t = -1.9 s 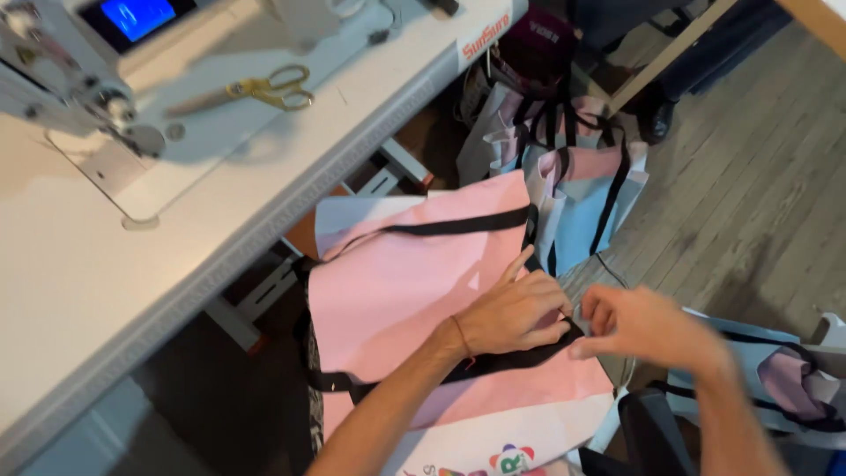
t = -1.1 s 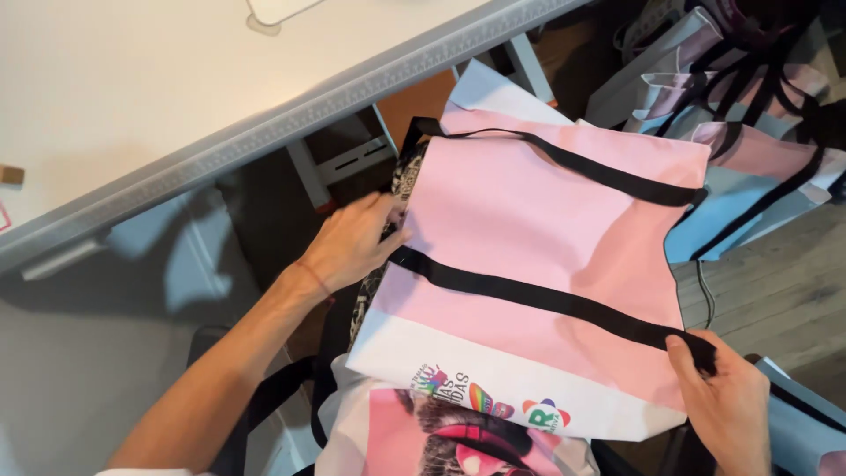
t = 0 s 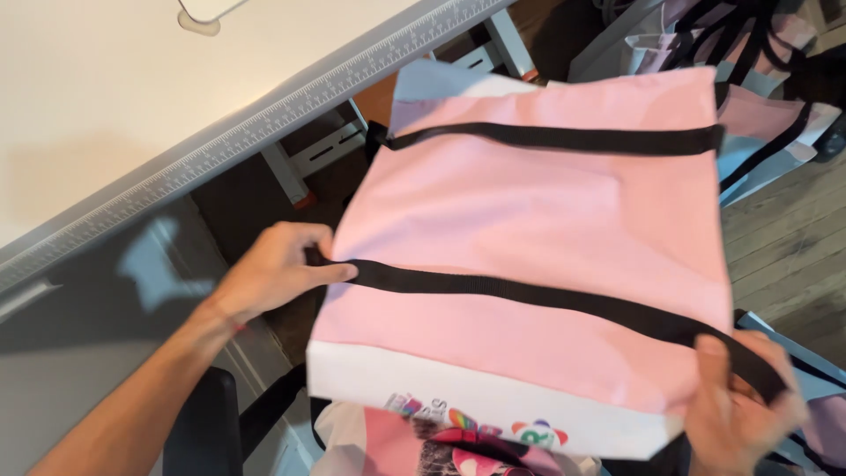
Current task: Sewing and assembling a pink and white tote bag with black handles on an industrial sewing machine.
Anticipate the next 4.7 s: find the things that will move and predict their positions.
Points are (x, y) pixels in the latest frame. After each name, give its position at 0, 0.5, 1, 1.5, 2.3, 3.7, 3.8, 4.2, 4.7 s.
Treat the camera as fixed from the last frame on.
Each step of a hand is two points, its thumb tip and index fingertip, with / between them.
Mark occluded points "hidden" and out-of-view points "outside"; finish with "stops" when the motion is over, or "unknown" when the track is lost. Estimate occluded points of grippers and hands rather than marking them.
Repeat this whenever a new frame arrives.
pink and white tote bag with black handles: (529, 251) (534, 246) (541, 246) (511, 250) (563, 236) (566, 249) (562, 248) (528, 232) (511, 212)
left hand: (350, 274)/(332, 273) (352, 298)/(325, 292) (353, 286)/(328, 286) (400, 267)/(381, 203) (626, 347)/(613, 331) (555, 328)/(566, 304) (559, 331)/(568, 303) (566, 341)/(578, 319) (613, 362)/(634, 356)
right hand: (709, 339)/(719, 344) (684, 359)/(693, 367) (693, 366)/(696, 364) (663, 367)/(671, 362) (714, 352)/(703, 327) (607, 353)/(606, 351) (599, 352)/(597, 353) (727, 379)/(666, 311) outside

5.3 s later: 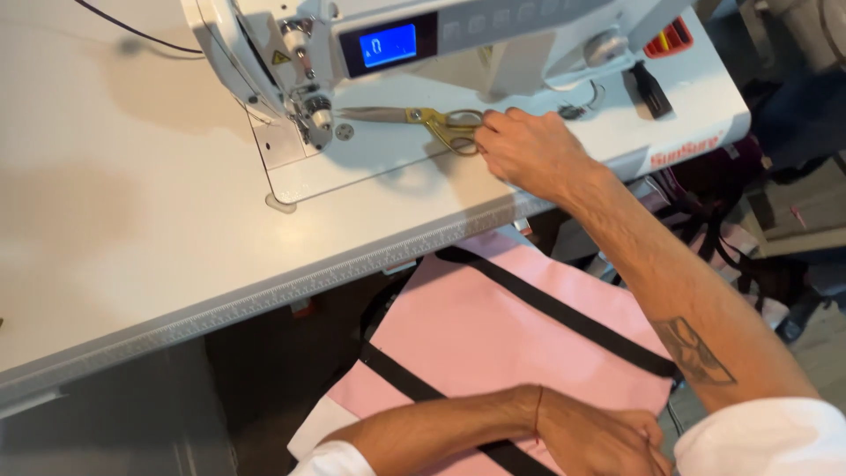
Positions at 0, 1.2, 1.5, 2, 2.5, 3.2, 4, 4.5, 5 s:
pink and white tote bag with black handles: (502, 350) outside outside outside outside outside outside outside outside
right hand: (489, 155)/(491, 147) outside outside outside outside outside outside outside outside

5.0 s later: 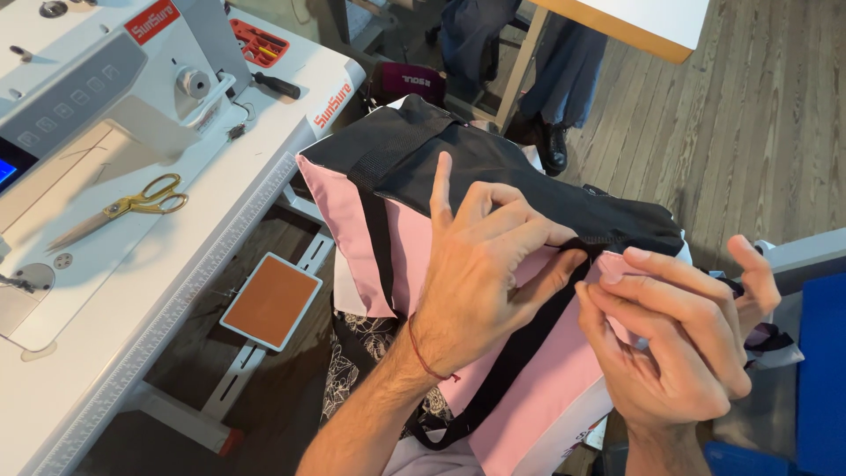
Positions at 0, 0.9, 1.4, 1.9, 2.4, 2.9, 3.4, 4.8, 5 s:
left hand: (579, 261)/(567, 243) (574, 284)/(570, 264) (554, 295)/(558, 254) (536, 309)/(544, 289) (526, 313)/(537, 298) (527, 307)/(532, 292) (517, 307)/(521, 302) (490, 314)/(502, 314) (493, 314)/(513, 313)
right hand: (586, 277)/(596, 298) (582, 284)/(606, 290) (601, 296)/(617, 288) (593, 299)/(601, 291) (592, 302)/(601, 306) (587, 296)/(601, 300) (567, 305)/(581, 314) (561, 324)/(574, 324) (559, 320)/(571, 311)

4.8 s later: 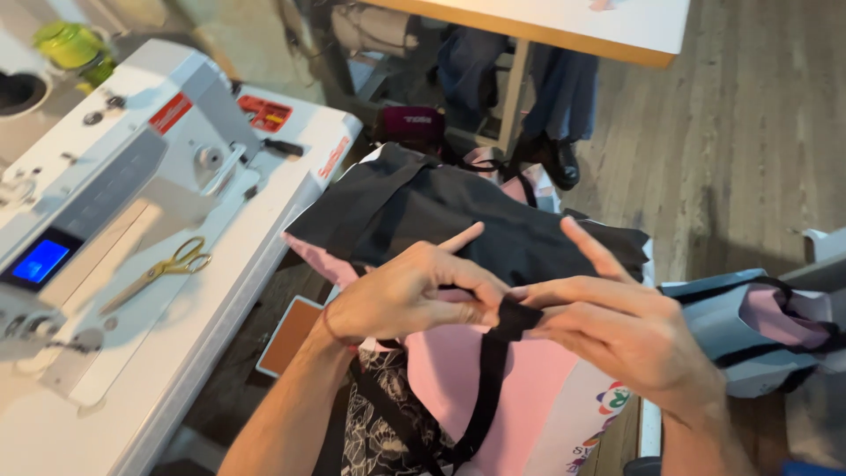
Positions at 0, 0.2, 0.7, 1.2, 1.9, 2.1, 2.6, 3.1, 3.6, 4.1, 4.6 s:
pink and white tote bag with black handles: (489, 291) (482, 291) (484, 291) (464, 314) (434, 332) (434, 336) (419, 341) (413, 343) (431, 346) (431, 340) (399, 333)
left hand: (475, 322)/(485, 320) (477, 321)/(496, 319) (503, 332)/(503, 307) (427, 419)/(407, 423) (422, 451)/(398, 453) (433, 457)/(417, 442) (448, 471)/(422, 450) (441, 446)/(422, 448) (449, 475)/outside (452, 464)/(430, 475) (441, 436)/(425, 443)
right hand: (541, 325)/(553, 323) (539, 321)/(548, 311) (549, 327)/(569, 296) (780, 291)/(713, 246) (587, 186)/(548, 212) (531, 311)/(517, 313) (459, 431)/(507, 402) (440, 408)/(440, 379) (528, 276)/(558, 282) (535, 281)/(546, 255) (445, 439)/(444, 417)

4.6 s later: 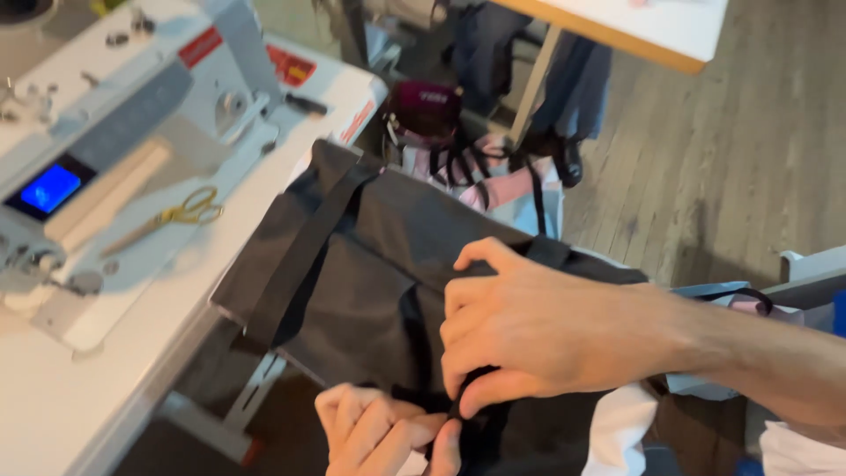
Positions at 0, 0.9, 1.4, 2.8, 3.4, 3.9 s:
pink and white tote bag with black handles: (423, 311) (451, 274) (484, 273) (567, 229) (537, 342) (449, 395)
left hand: (455, 418)/(439, 424) (461, 378)/(467, 346) (532, 145)/(535, 117) (414, 305)/(405, 283) (332, 405)/(292, 364) (282, 456)/(245, 412)
right hand: (469, 421)/(465, 400) (507, 328)/(497, 313) (731, 284)/(717, 274) unknown

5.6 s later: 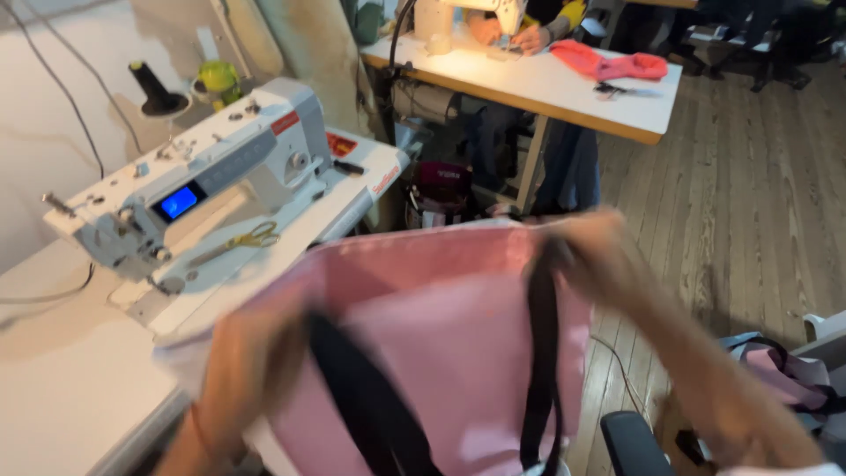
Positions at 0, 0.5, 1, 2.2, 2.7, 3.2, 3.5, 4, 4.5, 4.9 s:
pink and white tote bag with black handles: (410, 350) (416, 356) (404, 373) (398, 352) (393, 353) (387, 349) (388, 348) (387, 367) (372, 369) (376, 370)
left hand: (325, 323)/(320, 326) (287, 266)/(276, 292) (281, 285)/(292, 291) (341, 324)/(322, 313) (312, 452)/(295, 455) (493, 456)/(476, 351) (415, 446)/(408, 359) (314, 70)/(307, 53) (496, 303)/(466, 272) (488, 280)/(475, 266)
right hand: (532, 269)/(542, 252) (542, 215)/(557, 235) (556, 213)/(525, 227) (735, 317)/(650, 249) (659, 303)/(612, 301) (513, 295)/(487, 258) (516, 264)/(502, 247) (504, 283)/(523, 270) (517, 285)/(518, 257) (505, 300)/(518, 263)

